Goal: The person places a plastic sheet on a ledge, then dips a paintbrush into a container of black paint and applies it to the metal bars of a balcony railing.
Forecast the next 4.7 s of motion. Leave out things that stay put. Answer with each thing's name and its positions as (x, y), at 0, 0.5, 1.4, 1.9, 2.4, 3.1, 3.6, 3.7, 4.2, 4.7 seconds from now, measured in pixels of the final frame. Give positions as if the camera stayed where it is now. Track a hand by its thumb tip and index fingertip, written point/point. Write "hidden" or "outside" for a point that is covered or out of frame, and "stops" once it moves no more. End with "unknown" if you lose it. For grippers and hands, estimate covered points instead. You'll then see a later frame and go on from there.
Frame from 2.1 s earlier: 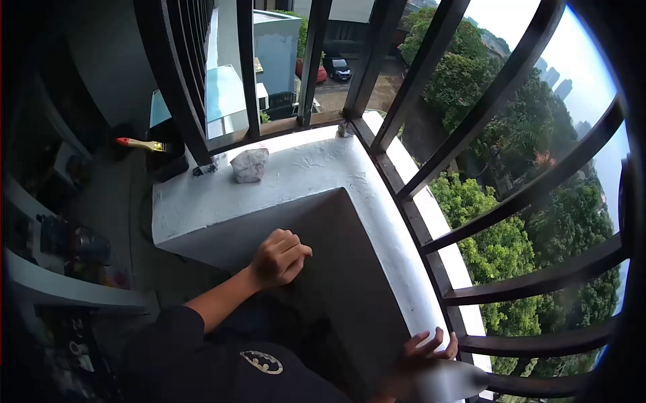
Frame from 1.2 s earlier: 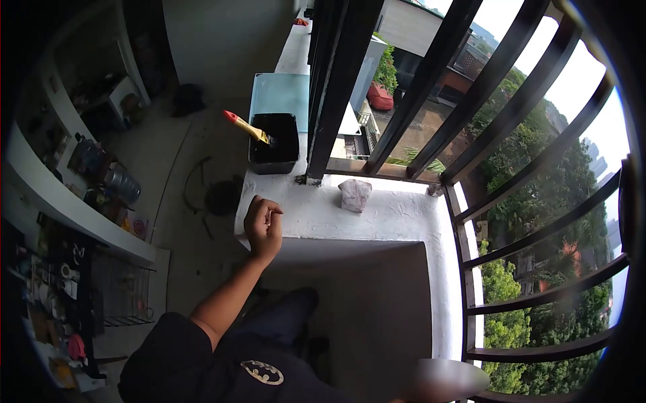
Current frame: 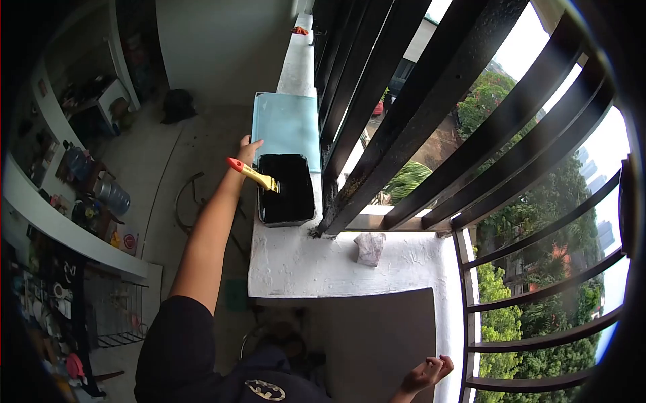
light blue plastic sheet: (287, 129) (242, 90) (94, 172) (346, 280) (434, 360) (428, 338) (366, 328) (371, 321) (390, 278) (386, 292)
left hand: (261, 137)/(256, 135) (206, 109)/(205, 106) (76, 332)/(51, 319) (248, 346)/(244, 316) (383, 278)/(400, 258) (364, 301)/(372, 299) (309, 322)/(321, 319) (307, 320)/(317, 318) (321, 311)/(328, 298) (313, 312)/(320, 302)
right hand: (430, 365)/(428, 364) (395, 333)/(392, 334) (398, 347)/(397, 351) (406, 361)/(398, 351) outside outside (412, 386)/(402, 387) (416, 379)/(407, 379) (412, 347)/(407, 342) (424, 346)/(421, 339)

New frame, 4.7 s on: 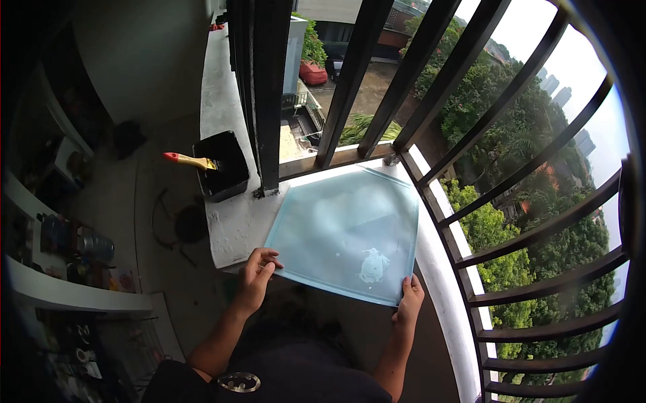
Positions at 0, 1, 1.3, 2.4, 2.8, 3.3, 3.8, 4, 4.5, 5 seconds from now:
light blue plastic sheet: (349, 232) (360, 233) (358, 234) (357, 240) (344, 226) (351, 217) (348, 211) (343, 210) (329, 211) (329, 211)
left hand: (272, 264)/(277, 254) (309, 305)/(298, 329) (308, 274)/(311, 290) (304, 282)/(312, 299) (252, 223)/(255, 226) (282, 240)/(285, 224) (283, 230)/(284, 220) (256, 225)/(254, 218) (182, 183)/(180, 178) (179, 154)/(188, 155)
right hand: (407, 275)/(402, 269) (434, 253)/(435, 247) (432, 256)/(433, 250) (427, 263)/(433, 252) (404, 281)/(410, 271) (393, 274)/(400, 265) (383, 275)/(399, 264) (390, 282)/(416, 276) (374, 280)/(394, 270) (357, 279)/(364, 273)

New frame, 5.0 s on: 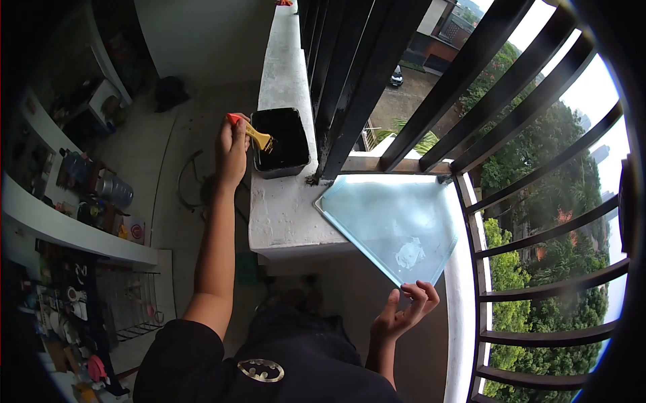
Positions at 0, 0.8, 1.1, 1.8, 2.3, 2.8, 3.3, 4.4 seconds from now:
yellow paintbrush with red tip: (254, 134) (272, 151) (267, 146) (275, 137) (275, 135) (276, 103) (277, 107) (315, 181)
left hand: (240, 118)/(248, 122) (272, 139)/(272, 138) (259, 148)/(257, 134) (293, 176)/(263, 145) (291, 174)/(261, 147) (293, 173)/(249, 142) (291, 173)/(264, 152) (293, 174)/(259, 146)
right hand: (398, 292)/(406, 288) (283, 161)/(288, 133) (258, 145)/(263, 135) (267, 116)/(273, 128) (264, 112)/(272, 127) (265, 90)/(276, 87) (266, 101)/(267, 98) (309, 189)/(318, 186)

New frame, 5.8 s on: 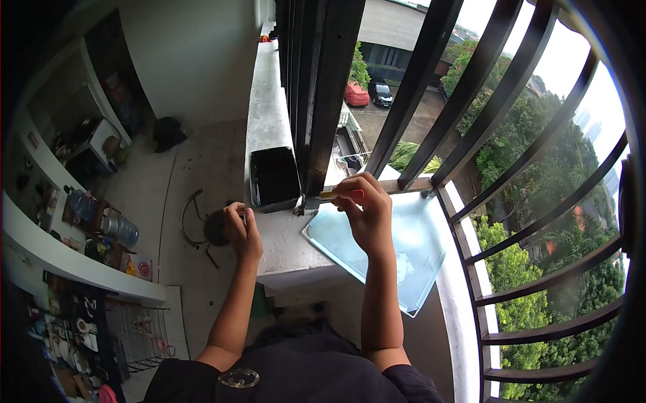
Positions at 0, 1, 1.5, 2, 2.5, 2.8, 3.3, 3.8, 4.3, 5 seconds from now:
yellow paintbrush with red tip: (332, 195) (371, 166) (374, 182) (359, 200) (348, 217) (327, 216) (320, 224) (309, 230) (313, 233) (291, 233)
left hand: (249, 209)/(242, 206) (248, 210)/(237, 203) (248, 210)/(239, 203) (246, 209)/(241, 205) (251, 209)/(245, 205) (253, 211)/(245, 206) (256, 214)/(246, 206) (256, 214)/(243, 203) (256, 213)/(243, 203) (259, 203)/(247, 185)
right hand: (337, 198)/(339, 191) (392, 167)/(397, 160) (395, 184)/(400, 179) (368, 204)/(382, 200) (360, 225)/(372, 221) (331, 225)/(340, 221) (320, 233)/(328, 234) (312, 236)/(316, 238) (315, 245)/(320, 248) (293, 244)/(292, 251)

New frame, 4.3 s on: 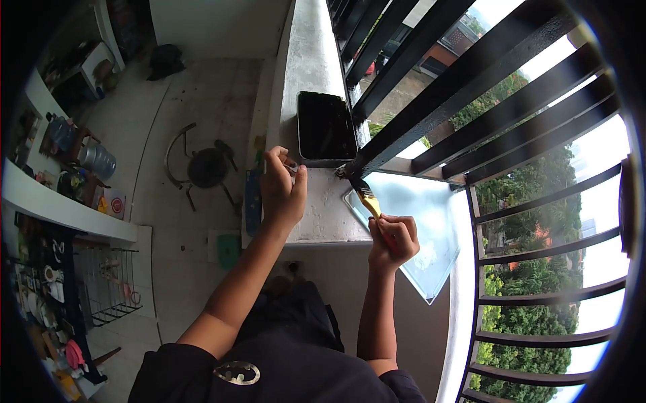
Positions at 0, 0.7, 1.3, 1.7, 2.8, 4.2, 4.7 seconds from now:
yellow paintbrush with red tip: (372, 207) (354, 202) (349, 192) (344, 191) (388, 198) (477, 165) (488, 156)
left hand: (302, 167)/(286, 151) (306, 155)/(299, 130) (301, 150)/(294, 122) (301, 150)/(292, 120) (306, 156)/(294, 117) (296, 165)/(286, 132) (288, 167)/(280, 134)
right hand: (370, 220)/(380, 225) (351, 215)/(353, 224) (343, 203)/(344, 221) (339, 200)/(338, 217) (388, 219)/(392, 229) (484, 183)/(492, 198) (494, 170)/(505, 183)

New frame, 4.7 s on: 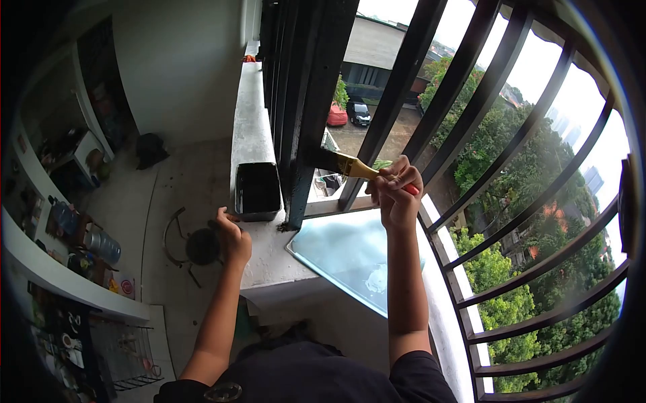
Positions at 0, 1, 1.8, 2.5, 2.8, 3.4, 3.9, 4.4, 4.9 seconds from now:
yellow paintbrush with red tip: (363, 171) (360, 150) (371, 116) (395, 90) (400, 98) (395, 123) (420, 145) (388, 217) (371, 217)
right hand: (376, 180)/(392, 187) (379, 156)/(396, 162) (396, 124)/(413, 131) (420, 102)/(438, 115) (424, 104)/(441, 121) (419, 133)/(432, 146) (427, 162)/(439, 181) (389, 228)/(396, 240) (373, 229)/(380, 237)

